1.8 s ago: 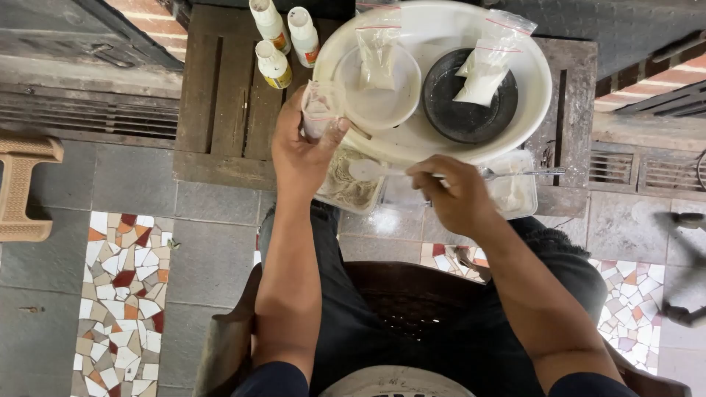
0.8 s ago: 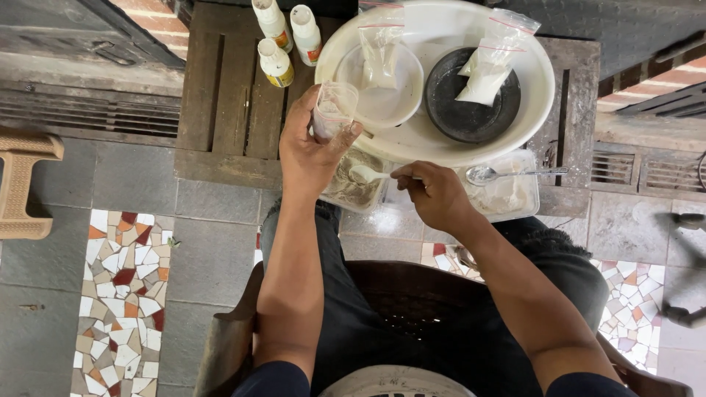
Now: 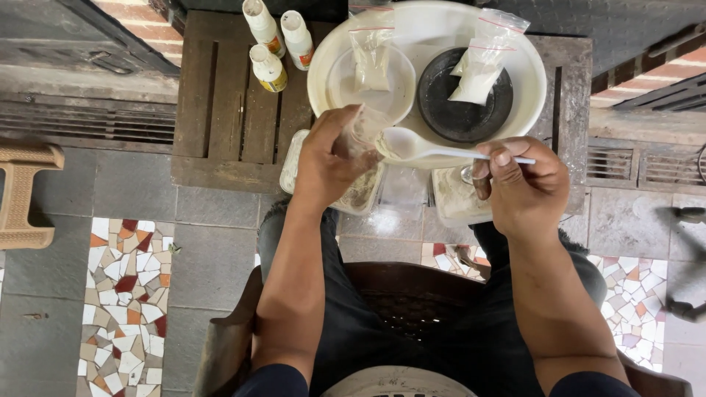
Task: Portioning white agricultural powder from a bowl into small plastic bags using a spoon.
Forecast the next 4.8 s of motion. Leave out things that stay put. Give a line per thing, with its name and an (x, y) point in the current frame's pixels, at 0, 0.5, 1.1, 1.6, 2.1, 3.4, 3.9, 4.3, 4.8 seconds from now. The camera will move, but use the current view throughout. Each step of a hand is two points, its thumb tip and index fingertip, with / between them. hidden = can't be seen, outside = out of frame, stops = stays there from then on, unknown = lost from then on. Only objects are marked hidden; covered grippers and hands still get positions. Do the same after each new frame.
small clear zip bag with powder: (362, 132) (375, 141) (359, 127) (329, 117) (331, 118) (325, 116) (311, 111) (351, 127) (370, 142)
white plastic spoon: (450, 152) (446, 149) (425, 163) (368, 188) (365, 184) (370, 178) (400, 166) (447, 152) (427, 156)
left hand: (378, 155)/(359, 112) (394, 167)/(378, 121) (376, 154)/(355, 105) (357, 132)/(322, 96) (357, 133)/(322, 97) (350, 131)/(315, 93) (342, 124)/(299, 87) (374, 150)/(348, 103) (390, 168)/(373, 116)
right hand: (501, 155)/(484, 154) (483, 155)/(468, 155) (461, 188)/(449, 187) (386, 192)/(383, 191) (384, 190)/(380, 190) (390, 181)/(383, 181) (429, 164)/(418, 165) (496, 157)/(475, 154) (458, 173)/(445, 169)

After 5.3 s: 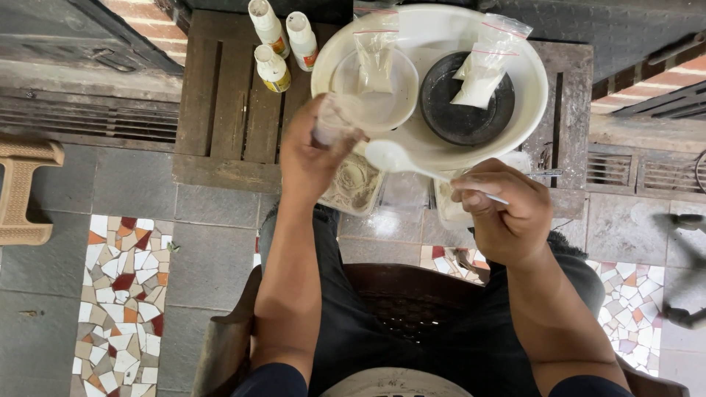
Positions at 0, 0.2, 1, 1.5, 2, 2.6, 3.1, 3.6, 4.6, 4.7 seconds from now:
small clear zip bag with powder: (336, 119) (317, 112) (323, 111) (323, 113) (321, 113) (357, 127) (373, 139) (326, 114) (334, 117) (334, 118)
white plastic spoon: (428, 173) (379, 180) (367, 173) (365, 179) (372, 173) (443, 147) (417, 154) (406, 166) (376, 178) (374, 179)
left hand: (368, 134)/(343, 96) (349, 121)/(310, 87) (355, 123)/(314, 87) (355, 124)/(313, 89) (350, 125)/(308, 88) (377, 146)/(352, 100) (394, 159)/(377, 113) (351, 127)/(316, 89) (358, 132)/(323, 92) (358, 133)/(323, 92)
right hand: (468, 189)/(452, 185) (407, 188)/(400, 187) (383, 185)/(379, 183) (381, 187)/(377, 185) (395, 178)/(386, 178) (492, 155)/(472, 154) (439, 178)/(432, 176) (437, 182)/(426, 180) (392, 186)/(388, 185) (392, 189)/(388, 188)

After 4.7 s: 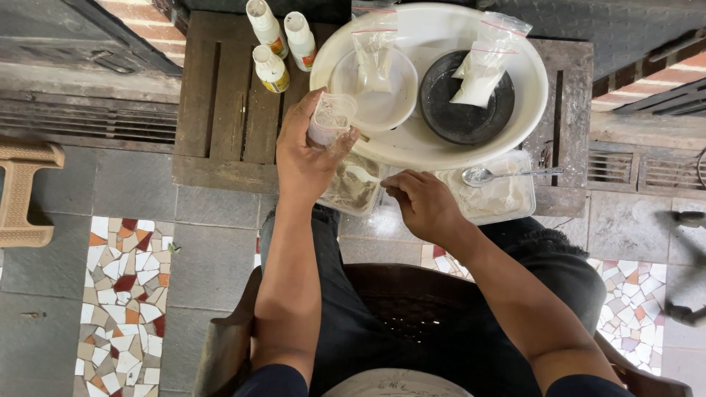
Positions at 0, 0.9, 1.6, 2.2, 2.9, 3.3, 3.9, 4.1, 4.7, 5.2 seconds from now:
small clear zip bag with powder: (331, 118) (331, 118) (338, 123) (368, 143) (325, 115) (331, 116) (331, 117) (331, 118) (326, 117) (337, 119)
white plastic spoon: (373, 179) (373, 184) (431, 163) (438, 153) (399, 174) (372, 176) (368, 175) (368, 175) (377, 169) (447, 157)
left hand: (356, 132)/(320, 92) (355, 132)/(319, 92) (362, 138)/(333, 93) (388, 167)/(377, 118) (348, 128)/(314, 91) (353, 131)/(318, 90) (356, 131)/(321, 91) (356, 132)/(321, 92) (352, 130)/(315, 91) (359, 135)/(327, 96)
right hand: (390, 188)/(387, 187) (394, 186)/(387, 186) (476, 157)/(458, 160) (472, 162)/(459, 157) (425, 182)/(422, 182) (390, 183)/(386, 180) (385, 182)/(380, 180) (386, 182)/(382, 180) (403, 172)/(394, 172) (497, 161)/(475, 160)

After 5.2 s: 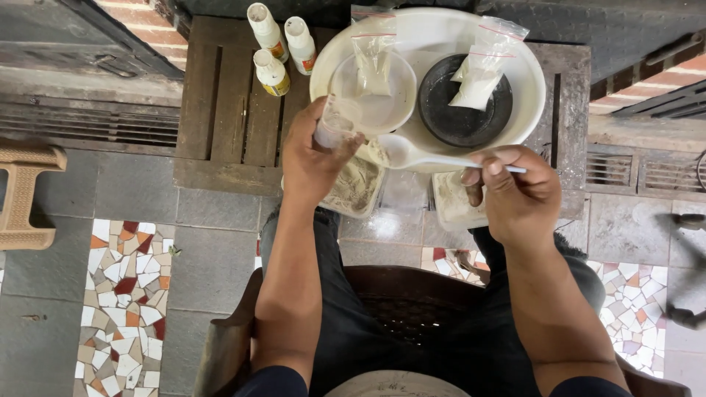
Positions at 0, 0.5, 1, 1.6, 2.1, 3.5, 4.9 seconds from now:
small clear zip bag with powder: (336, 122) (373, 142) (370, 142) (339, 123) (399, 148) (442, 166) (354, 125)
white plastic spoon: (445, 159) (440, 151) (410, 159) (364, 189) hidden hidden (371, 192)
left hand: (358, 137)/(327, 99) (389, 167)/(374, 118) (387, 163)/(374, 118) (365, 138)/(330, 97) (418, 172)/(393, 123) (443, 204)/(428, 142) (377, 145)/(344, 103)
right hand: (494, 163)/(472, 163) (480, 160)/(465, 158) (438, 184)/(435, 182) (386, 203)/(384, 201) (421, 192)/(429, 154) (449, 186)/(463, 188) (391, 213)/(406, 173)

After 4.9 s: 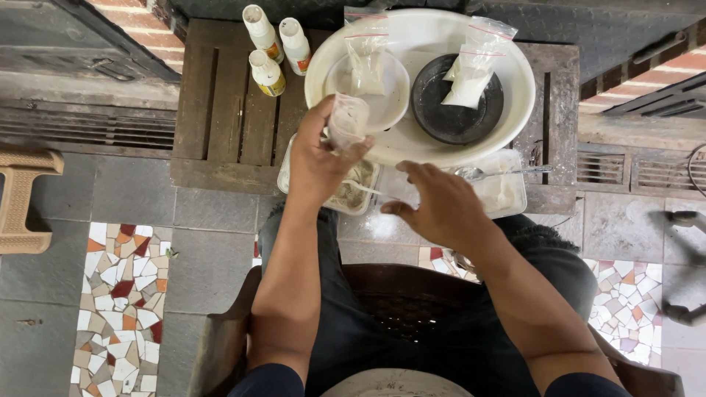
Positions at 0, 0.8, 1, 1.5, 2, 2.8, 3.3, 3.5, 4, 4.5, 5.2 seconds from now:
small clear zip bag with powder: (347, 121) (318, 113) (318, 113) (314, 112) (312, 112) (312, 112) (312, 111) (311, 111) (309, 110) (310, 111) (348, 129)
white plastic spoon: (365, 189) (360, 177) (360, 175) (356, 182) (356, 183) (364, 173) (368, 171) (373, 166) (373, 166) (373, 167) (437, 144)
left hand: (370, 141)/(337, 101) (345, 126)/(310, 92) (344, 125)/(311, 90) (343, 123)/(310, 87) (344, 123)/(309, 85) (343, 123)/(310, 88) (340, 122)/(306, 86) (340, 122)/(304, 88) (339, 121)/(302, 88) (340, 122)/(300, 88) (374, 150)/(349, 108)
right hand: (385, 209)/(400, 169) (375, 190)/(370, 183) (373, 186)/(371, 180) (369, 191)/(365, 186) (370, 192)/(366, 186) (376, 182)/(374, 178) (383, 175)/(379, 174) (393, 168)/(387, 167) (392, 170)/(386, 167) (392, 168)/(386, 167) (481, 149)/(463, 145)

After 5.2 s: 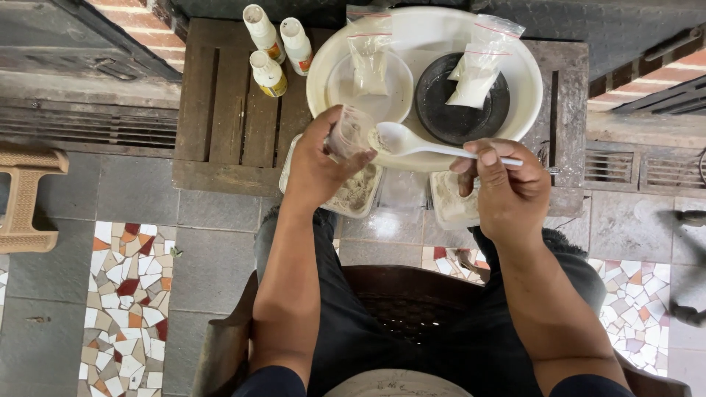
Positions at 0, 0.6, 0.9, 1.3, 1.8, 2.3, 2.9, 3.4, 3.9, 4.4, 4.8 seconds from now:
small clear zip bag with powder: (352, 132) (367, 142) (323, 119) (322, 118) (311, 116) (313, 115) (313, 115) (313, 117) (313, 116) (352, 133) (370, 146)
white plastic spoon: (442, 149) (398, 165) (410, 174) (362, 177) (353, 190) (365, 180) (369, 178) (368, 176) (375, 172) (451, 152) (402, 166)
left hand: (378, 153)/(352, 110) (381, 167)/(362, 121) (350, 134)/(322, 98) (351, 131)/(314, 96) (343, 124)/(300, 93) (346, 128)/(300, 95) (343, 129)/(299, 95) (346, 130)/(301, 94) (344, 130)/(299, 94) (373, 154)/(349, 109) (386, 170)/(370, 123)
right hand: (489, 154)/(470, 150) (417, 188)/(415, 187) (437, 190)/(423, 187) (375, 186)/(372, 182) (361, 207)/(357, 202) (371, 197)/(369, 193) (375, 194)/(375, 191) (378, 188)/(377, 186) (390, 177)/(388, 182) (514, 159)/(487, 163) (423, 187)/(416, 188)

